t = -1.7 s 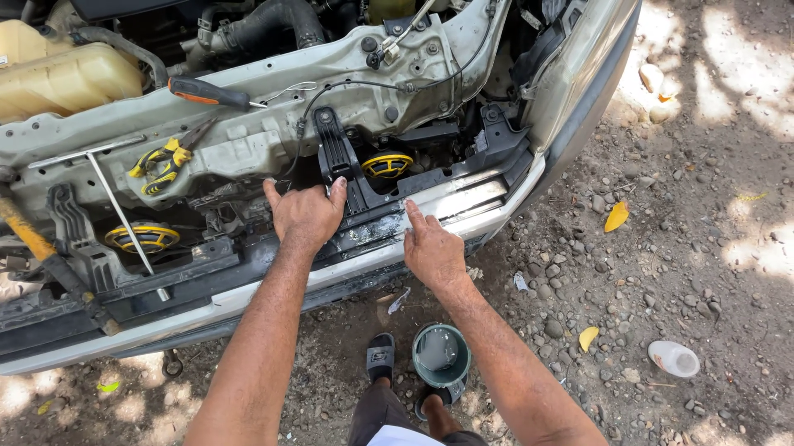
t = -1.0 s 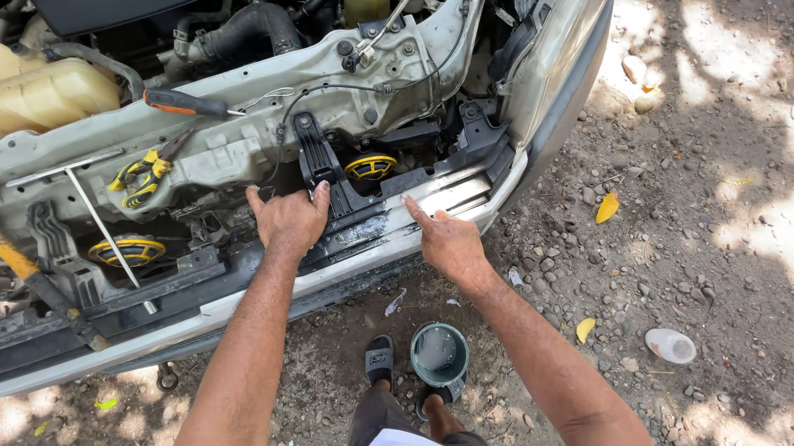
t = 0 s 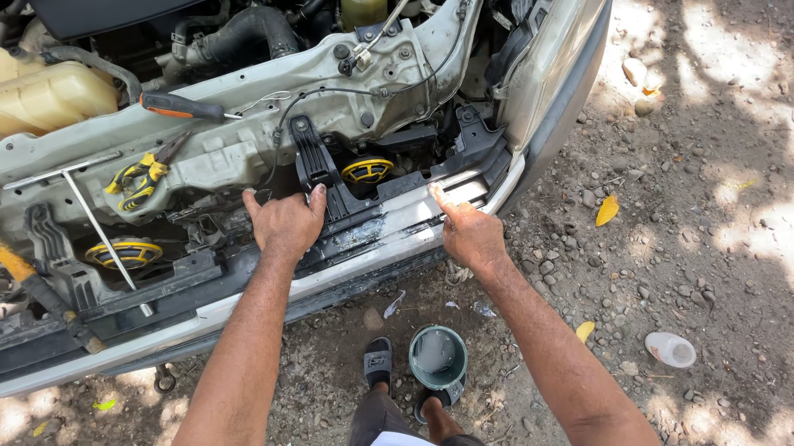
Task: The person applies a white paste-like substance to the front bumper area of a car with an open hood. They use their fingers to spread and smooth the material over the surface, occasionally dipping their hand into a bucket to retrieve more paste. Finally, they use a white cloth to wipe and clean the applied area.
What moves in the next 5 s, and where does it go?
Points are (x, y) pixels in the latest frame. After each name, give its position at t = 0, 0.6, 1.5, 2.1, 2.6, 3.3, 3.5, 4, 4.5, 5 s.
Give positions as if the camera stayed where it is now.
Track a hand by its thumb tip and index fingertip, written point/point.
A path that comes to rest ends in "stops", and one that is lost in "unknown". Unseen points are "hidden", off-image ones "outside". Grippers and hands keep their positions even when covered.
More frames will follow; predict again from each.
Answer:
right hand: (450, 220)/(433, 186) (422, 226)/(417, 206) (417, 233)/(419, 204) (404, 238)/(407, 209) (395, 236)/(397, 210) (398, 229)/(403, 203) (403, 227)/(403, 204) (411, 223)/(410, 204) (439, 212)/(429, 207) (396, 227)/(390, 211)

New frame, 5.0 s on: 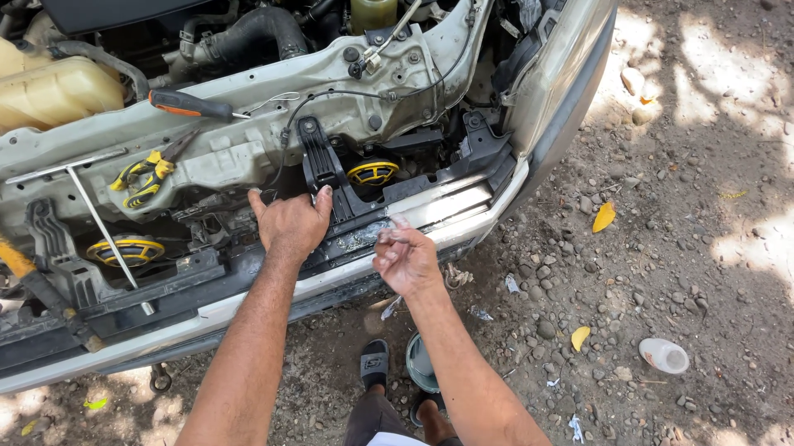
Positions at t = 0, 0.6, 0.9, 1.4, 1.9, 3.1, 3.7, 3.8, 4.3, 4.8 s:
right hand: (399, 231)/(393, 215) (388, 272)/(389, 226) (420, 253)/(422, 209) (440, 254)/(439, 236) (449, 250)/(444, 233) (451, 245)/(453, 235) (447, 246)/(450, 237) (447, 244)/(452, 234) (451, 244)/(452, 228) (455, 248)/(452, 230)

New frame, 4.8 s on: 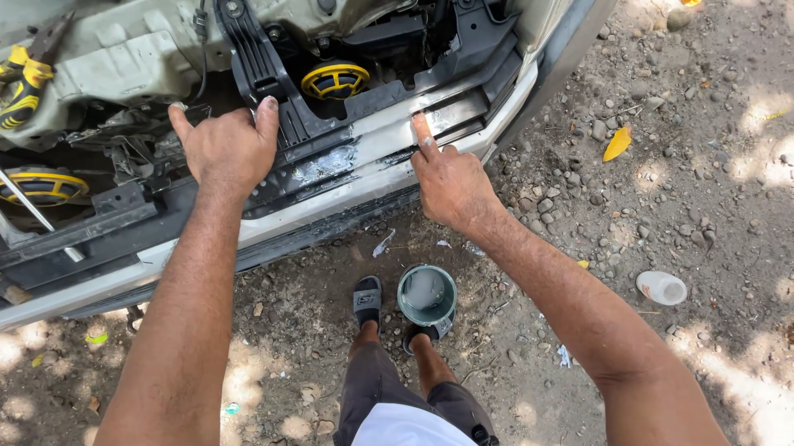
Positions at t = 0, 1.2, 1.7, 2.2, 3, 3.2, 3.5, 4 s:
right hand: (435, 186)/(431, 163) (421, 193)/(414, 169) (425, 190)/(420, 165) (421, 192)/(425, 179) (399, 198)/(391, 173) (422, 200)/(416, 183) (433, 176)/(439, 161) (433, 154)/(427, 154)

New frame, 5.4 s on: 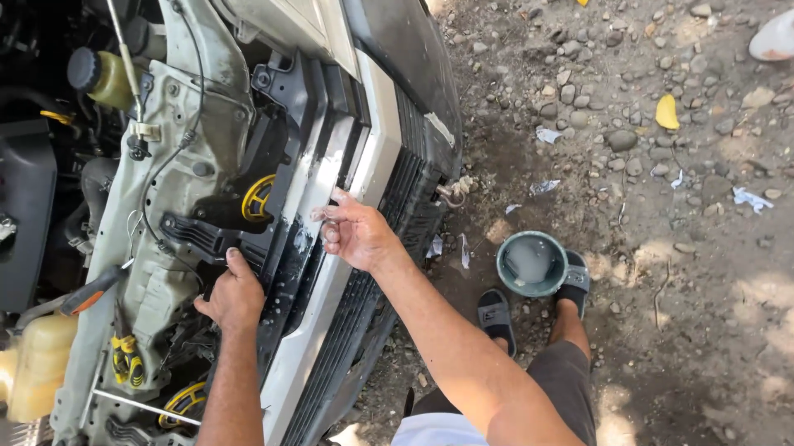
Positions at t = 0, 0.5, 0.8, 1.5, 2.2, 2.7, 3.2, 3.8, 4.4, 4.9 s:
right hand: (332, 209)/(326, 192) (328, 211)/(336, 197) (342, 208)/(333, 203) (357, 209)/(349, 211) (361, 201)/(352, 204) (357, 208)/(352, 211) (338, 215)/(328, 216) (366, 200)/(355, 203) (328, 228)/(341, 201) (347, 206)/(349, 211)

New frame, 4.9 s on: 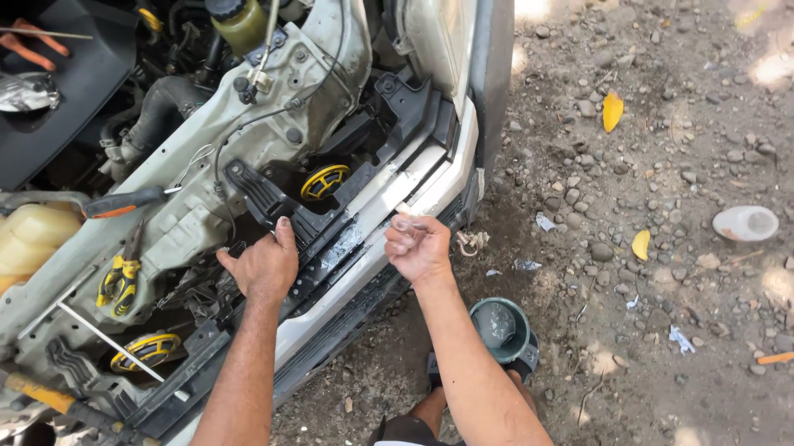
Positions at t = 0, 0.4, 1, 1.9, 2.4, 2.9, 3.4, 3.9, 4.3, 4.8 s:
left hand: (281, 221)/(281, 248) (283, 225)/(282, 254) (276, 229)/(277, 260) (274, 232)/(280, 258) (269, 232)/(278, 253) (269, 230)/(277, 253) (271, 229)/(277, 251) (271, 226)/(279, 249) (270, 228)/(275, 248) (250, 259)/(248, 271)
right hand: (405, 219)/(402, 223) (428, 215)/(426, 227) (420, 251)/(424, 213) (380, 271)/(386, 234) (373, 274)/(378, 236) (368, 276)/(374, 243) (360, 283)/(359, 247) (364, 266)/(363, 250) (334, 201)/(318, 169) (345, 223)/(319, 203)

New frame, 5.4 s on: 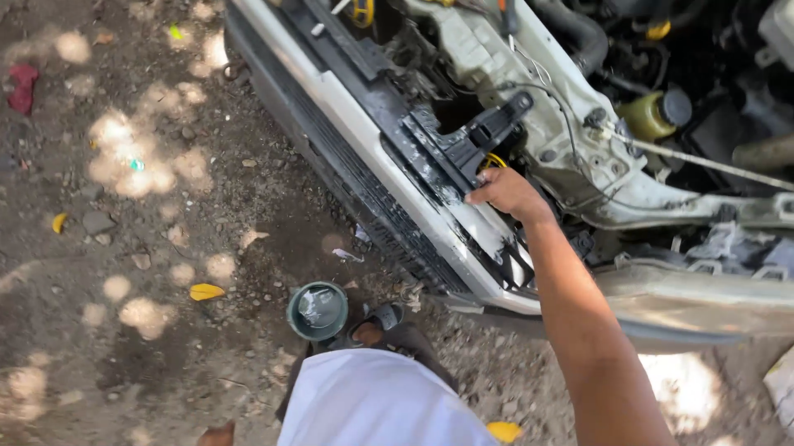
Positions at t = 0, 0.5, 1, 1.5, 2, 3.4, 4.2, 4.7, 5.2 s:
right hand: (471, 201)/(480, 192) (464, 186)/(470, 168) (480, 228)/(489, 185) (486, 191)/(486, 201) (493, 179)/(482, 192) (504, 171)/(490, 178) (484, 202)/(501, 178) (488, 193)/(501, 168) (488, 247)/(485, 201)

